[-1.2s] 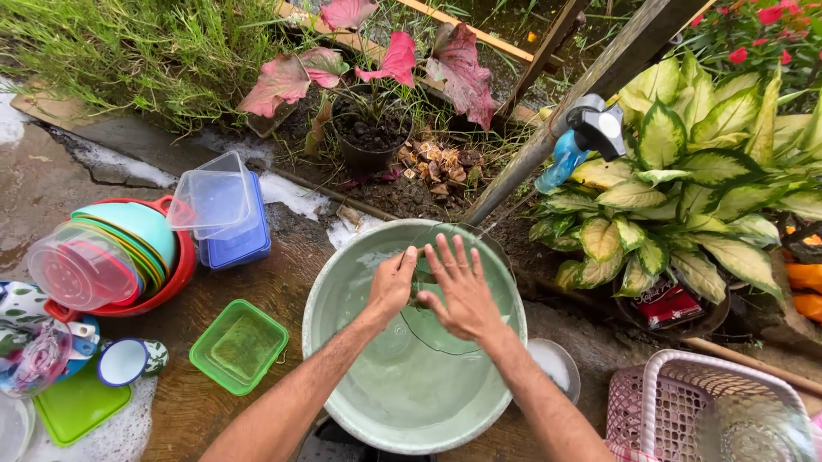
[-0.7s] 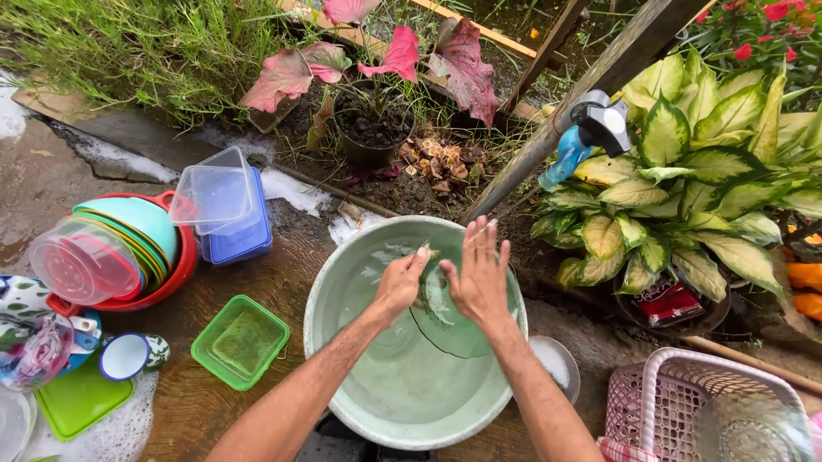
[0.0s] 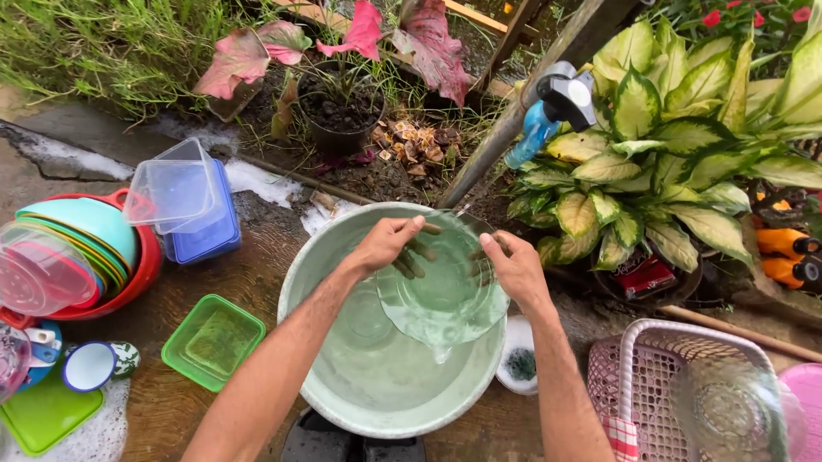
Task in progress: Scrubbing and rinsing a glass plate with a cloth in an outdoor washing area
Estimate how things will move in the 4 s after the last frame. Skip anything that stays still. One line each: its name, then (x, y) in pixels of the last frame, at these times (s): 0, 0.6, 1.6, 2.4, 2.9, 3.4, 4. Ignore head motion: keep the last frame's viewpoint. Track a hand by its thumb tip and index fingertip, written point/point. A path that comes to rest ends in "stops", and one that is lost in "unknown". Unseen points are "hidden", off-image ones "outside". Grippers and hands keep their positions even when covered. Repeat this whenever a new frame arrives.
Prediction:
green-tinted glass plate: (443, 277) (435, 256) (457, 234) (403, 215) (441, 261) (419, 240) (432, 235)
left hand: (424, 217)/(438, 228) (465, 239)/(460, 198) (404, 218)/(374, 184) (354, 213)/(361, 193) (394, 227)/(412, 231) (392, 218)/(402, 210) (373, 222)/(378, 218)
right hand: (488, 237)/(482, 249) (497, 239)/(487, 224) (513, 225)/(501, 210) (416, 262)/(419, 221) (414, 240)/(438, 199) (433, 252)/(455, 215) (469, 238)/(462, 228)

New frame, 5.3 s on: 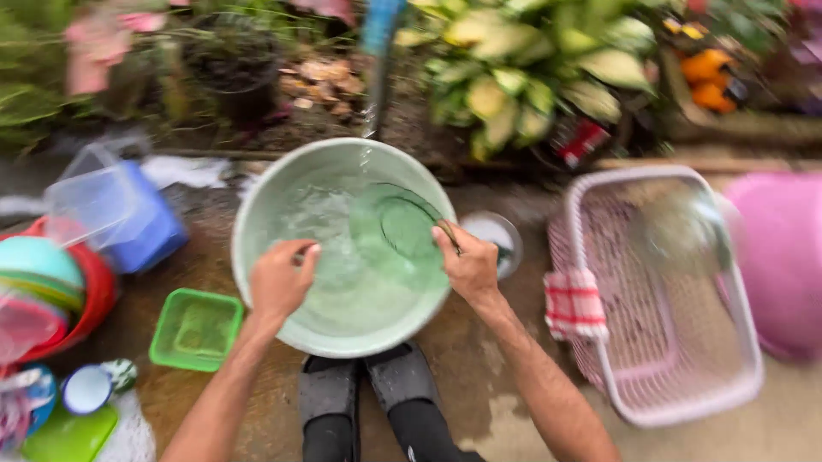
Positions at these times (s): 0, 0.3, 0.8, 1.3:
green-tinted glass plate: (401, 234) (558, 239) (612, 300) (601, 304)
left hand: (315, 250)/(313, 245) (419, 255)/(421, 248) (547, 322)/(540, 316) (601, 305)/(599, 296)
right hand: (437, 231)/(439, 222) (623, 263)/(620, 258) (640, 331)/(632, 330) (638, 330)/(672, 341)

